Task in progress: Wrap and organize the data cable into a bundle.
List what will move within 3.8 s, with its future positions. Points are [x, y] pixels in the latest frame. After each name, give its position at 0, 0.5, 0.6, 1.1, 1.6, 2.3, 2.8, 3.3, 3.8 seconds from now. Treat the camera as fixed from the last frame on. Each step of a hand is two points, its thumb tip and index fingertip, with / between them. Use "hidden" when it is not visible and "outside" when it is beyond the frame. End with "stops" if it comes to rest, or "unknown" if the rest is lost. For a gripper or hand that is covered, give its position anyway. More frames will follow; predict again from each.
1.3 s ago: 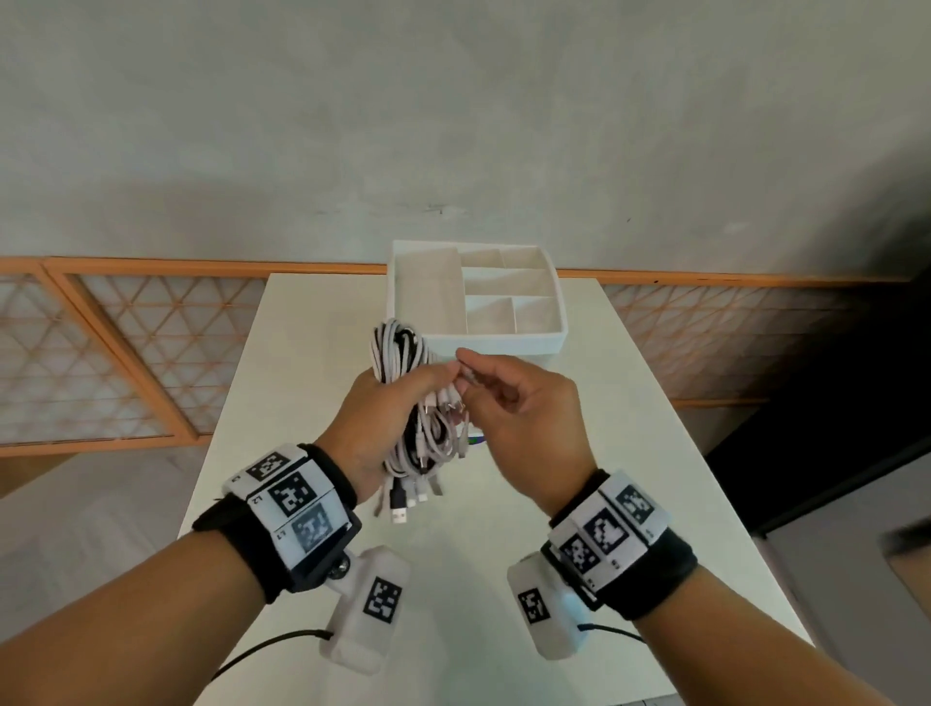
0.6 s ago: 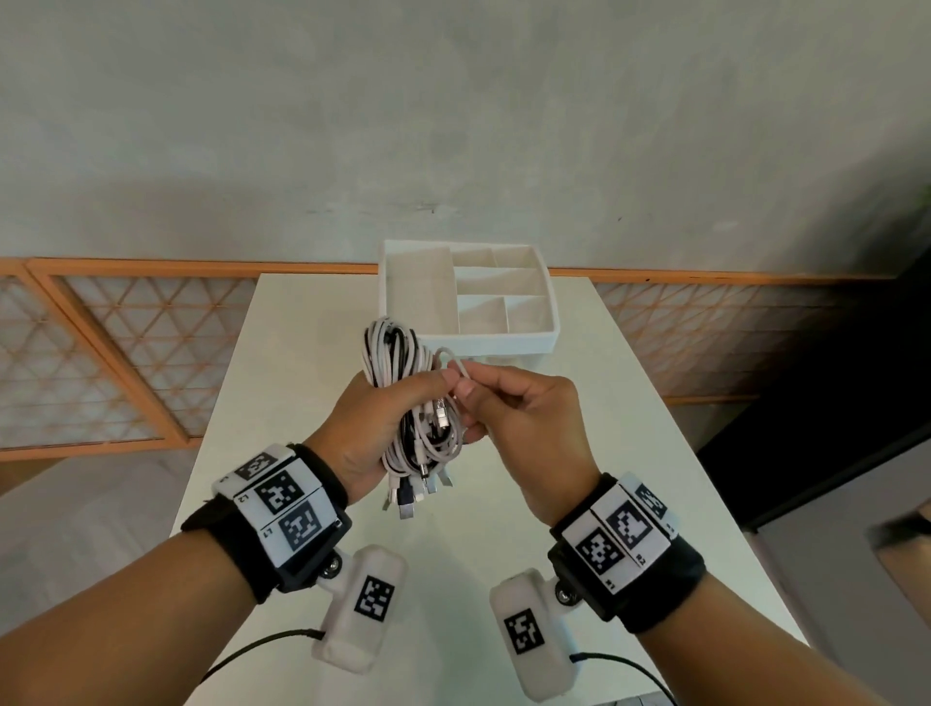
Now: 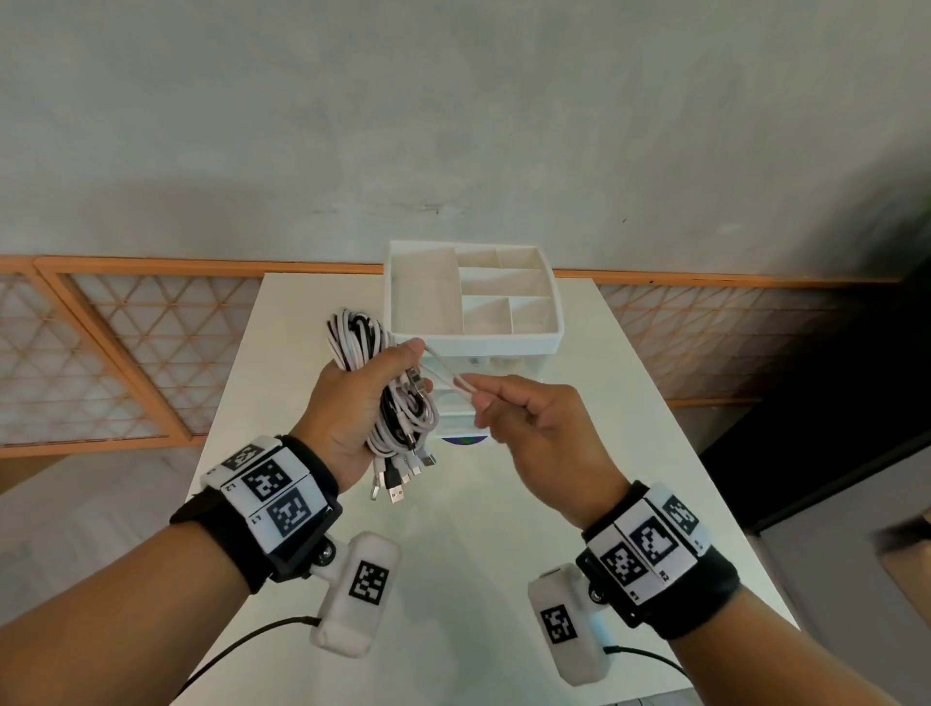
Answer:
bundle of black and white data cables: [384, 399] [408, 400] [410, 398] [425, 409] [426, 397] [436, 399] [442, 408] [474, 416] [525, 410]
left hand: [421, 347]/[420, 356] [446, 361]/[444, 370] [455, 360]/[448, 366] [469, 395]/[467, 393] [473, 383]/[472, 382] [468, 407]/[480, 389] [481, 414]/[481, 400] [498, 421]/[493, 417] [479, 389]/[467, 400]
right hand: [482, 397]/[461, 378] [494, 375]/[474, 379] [480, 377]/[463, 386] [506, 373]/[490, 375] [473, 369]/[465, 380] [421, 470]/[450, 337] [415, 462]/[439, 380] [455, 455]/[469, 398] [514, 444]/[520, 387]

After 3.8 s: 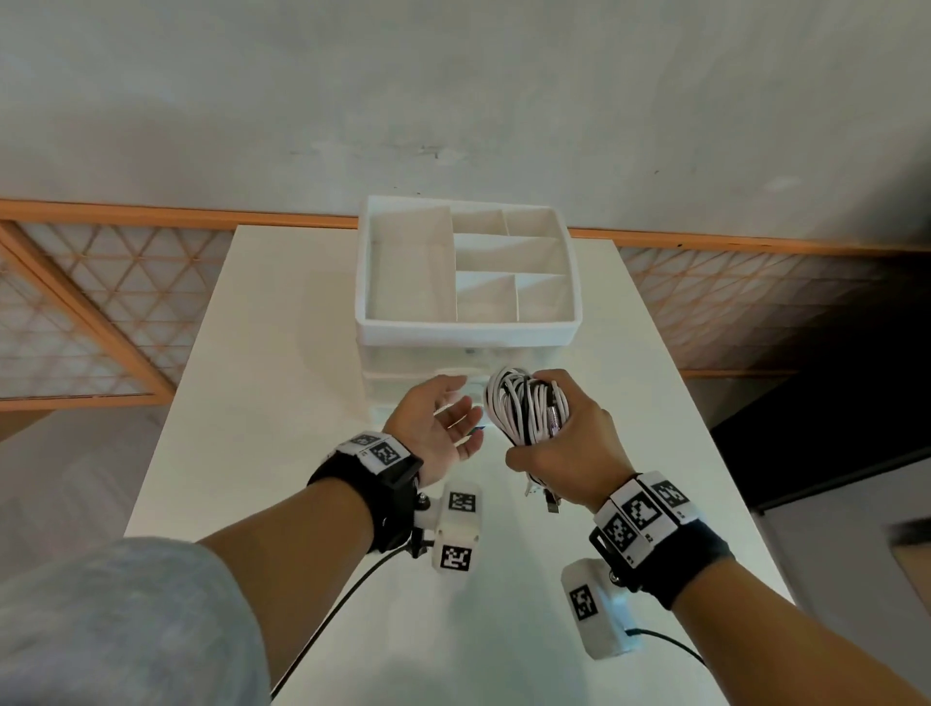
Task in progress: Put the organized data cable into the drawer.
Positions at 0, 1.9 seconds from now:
bundle of black and white data cables: [528, 418] [473, 441]
left hand: [474, 387]/[459, 398] [450, 452]/[452, 435]
right hand: [513, 460]/[523, 389] [483, 493]/[484, 450]

